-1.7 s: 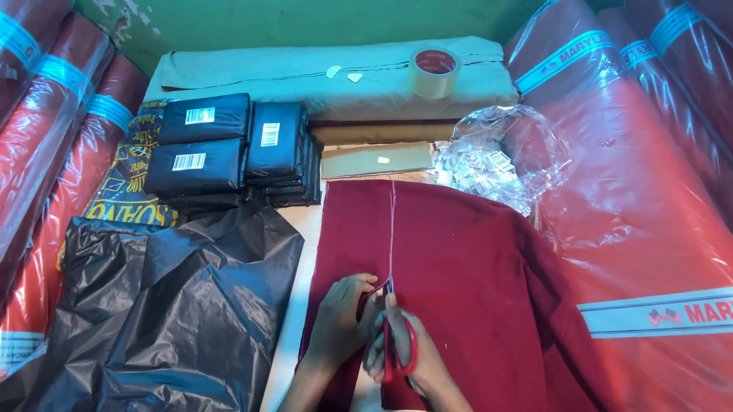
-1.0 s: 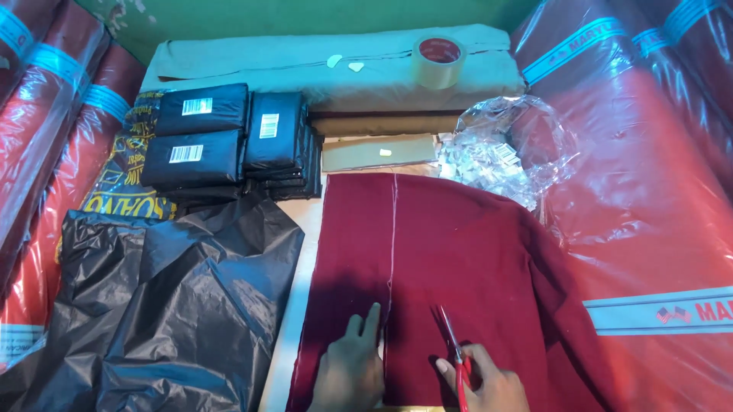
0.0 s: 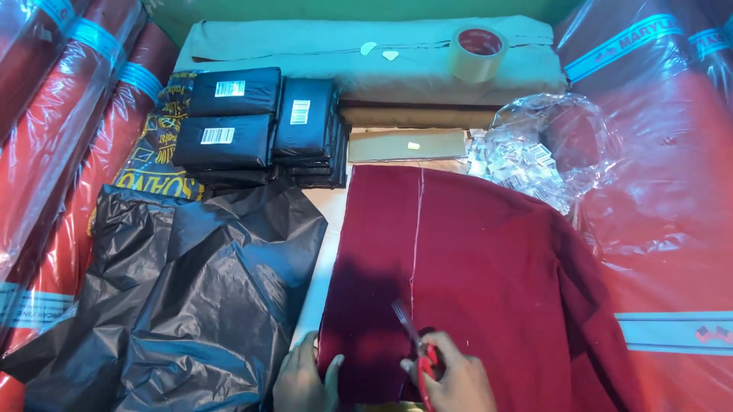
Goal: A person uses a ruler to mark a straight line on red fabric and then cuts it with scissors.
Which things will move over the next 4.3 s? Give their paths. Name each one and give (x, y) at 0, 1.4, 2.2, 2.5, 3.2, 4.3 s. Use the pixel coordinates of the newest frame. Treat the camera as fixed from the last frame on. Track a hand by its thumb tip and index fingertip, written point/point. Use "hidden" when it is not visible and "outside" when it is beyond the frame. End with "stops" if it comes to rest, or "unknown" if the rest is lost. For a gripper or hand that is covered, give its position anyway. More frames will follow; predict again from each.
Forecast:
red-handled scissors: (420, 351) (499, 347) (603, 336) (580, 305) (661, 301) (449, 333)
left hand: (342, 355)/(312, 333) (422, 338)/(415, 286) (427, 343)/(416, 287) (428, 341)/(416, 286) (429, 341)/(416, 287) (404, 345)/(419, 293)
right hand: (405, 367)/(427, 353) (492, 339)/(475, 346) (573, 337)/(618, 327) (550, 324)/(586, 310) (641, 311)/(671, 295) (432, 346)/(451, 326)

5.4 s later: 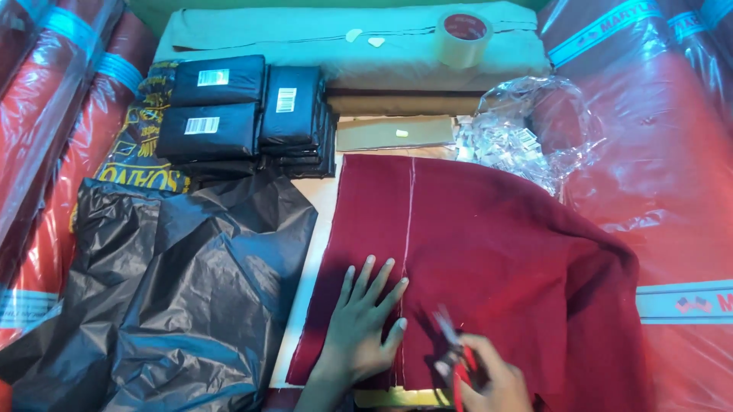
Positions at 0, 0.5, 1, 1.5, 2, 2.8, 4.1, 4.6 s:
red-handled scissors: (457, 351) (520, 382) (555, 395) (516, 374) (516, 369) (561, 359) (439, 323) (433, 325)
left hand: (404, 322)/(409, 279) (407, 316)/(408, 280) (407, 316)/(408, 279) (408, 318)/(405, 278) (407, 318)/(405, 279) (422, 326)/(417, 287) (397, 293)/(400, 271) (394, 271)/(395, 266)
right hand: (442, 370)/(459, 346) (494, 388)/(515, 391) (547, 395)/(516, 394) (495, 391)/(511, 373) (483, 368)/(515, 365) (522, 358)/(569, 353) (424, 322)/(416, 319) (420, 320)/(418, 337)

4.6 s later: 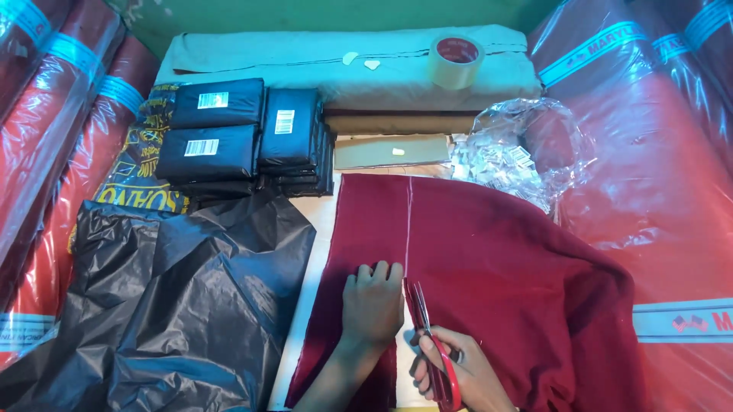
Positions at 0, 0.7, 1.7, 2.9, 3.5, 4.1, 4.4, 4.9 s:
red-handled scissors: (433, 343) (419, 319) (411, 315) (409, 311) (410, 308) (411, 305) (410, 301) (412, 299)
left hand: (393, 288)/(394, 283) (400, 284)/(397, 279) (398, 290)/(397, 283) (396, 285)/(397, 279) (396, 278)/(395, 276) (402, 270)/(402, 262) stops
right hand: (420, 338)/(418, 356) (409, 301)/(406, 337) (398, 296)/(398, 330) (394, 291)/(394, 320) (393, 285)/(398, 318) (394, 285)/(399, 315) (392, 285)/(392, 310) (395, 277)/(401, 310)

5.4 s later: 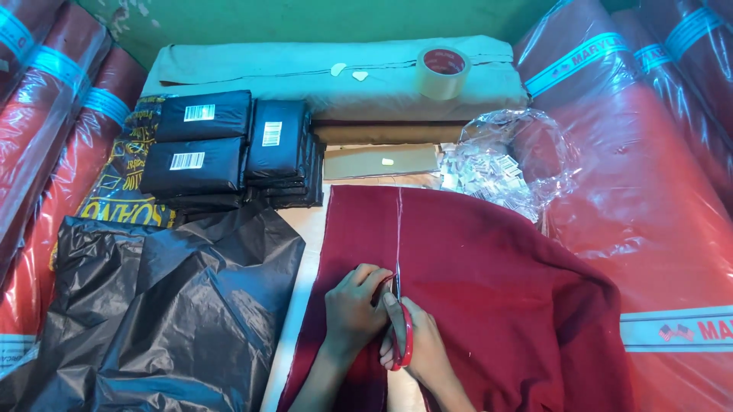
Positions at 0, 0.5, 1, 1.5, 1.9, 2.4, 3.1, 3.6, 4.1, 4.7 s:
red-handled scissors: (402, 311) (402, 312) (402, 313) (402, 307) (402, 308) (402, 303) (401, 302) (403, 301) (406, 293) (405, 295)
right hand: (384, 294)/(385, 325) (385, 292)/(387, 328) (382, 296)/(385, 323) (385, 286)/(387, 320) (384, 293)/(383, 319) (386, 282)/(389, 317) (387, 280)/(387, 312) (388, 281)/(384, 309) (397, 269)/(388, 303) (391, 274)/(391, 313)

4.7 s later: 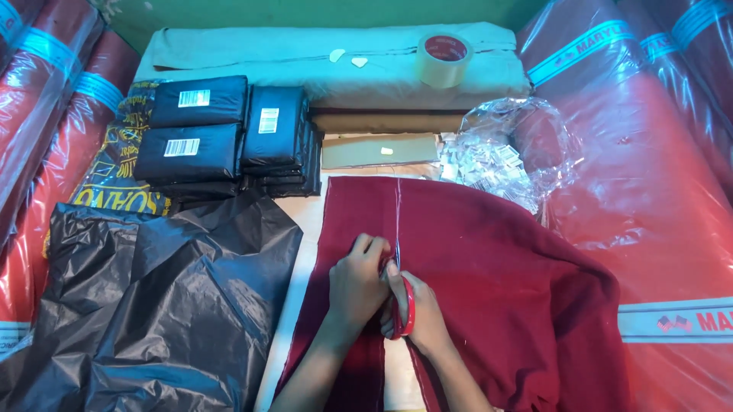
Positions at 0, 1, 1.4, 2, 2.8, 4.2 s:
red-handled scissors: (403, 284) (400, 279) (401, 278) (401, 273) stops
left hand: (391, 263)/(387, 256) (387, 248)/(389, 244) (385, 248)/(390, 241) (385, 245)/(387, 238) (383, 250)/(386, 241) (391, 238)/(390, 234)
right hand: (390, 262)/(388, 301) (391, 255)/(385, 292) (388, 258)/(386, 292) (385, 255)/(383, 283) (385, 250)/(389, 285) (383, 248)/(387, 285)

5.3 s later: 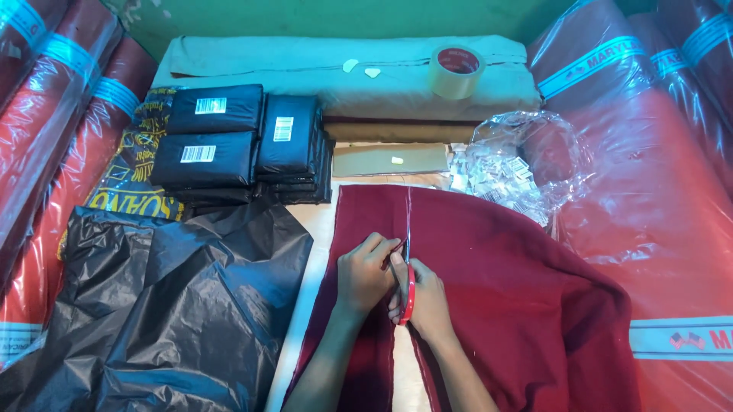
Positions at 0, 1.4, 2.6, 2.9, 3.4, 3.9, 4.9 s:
red-handled scissors: (409, 272) (409, 268) (408, 257) (409, 257) (408, 256) (408, 253) (412, 248)
left hand: (398, 249)/(400, 243) (400, 235)/(400, 234) (399, 237)/(399, 235) (399, 237)/(400, 233) (398, 232)/(400, 222) (397, 230)/(398, 226) (399, 226)/(398, 226)
right hand: (392, 259)/(392, 285) (392, 254)/(392, 285) (391, 240)/(392, 271) (395, 241)/(393, 271) (392, 240)/(389, 273) (392, 235)/(392, 268) (400, 226)/(392, 259)

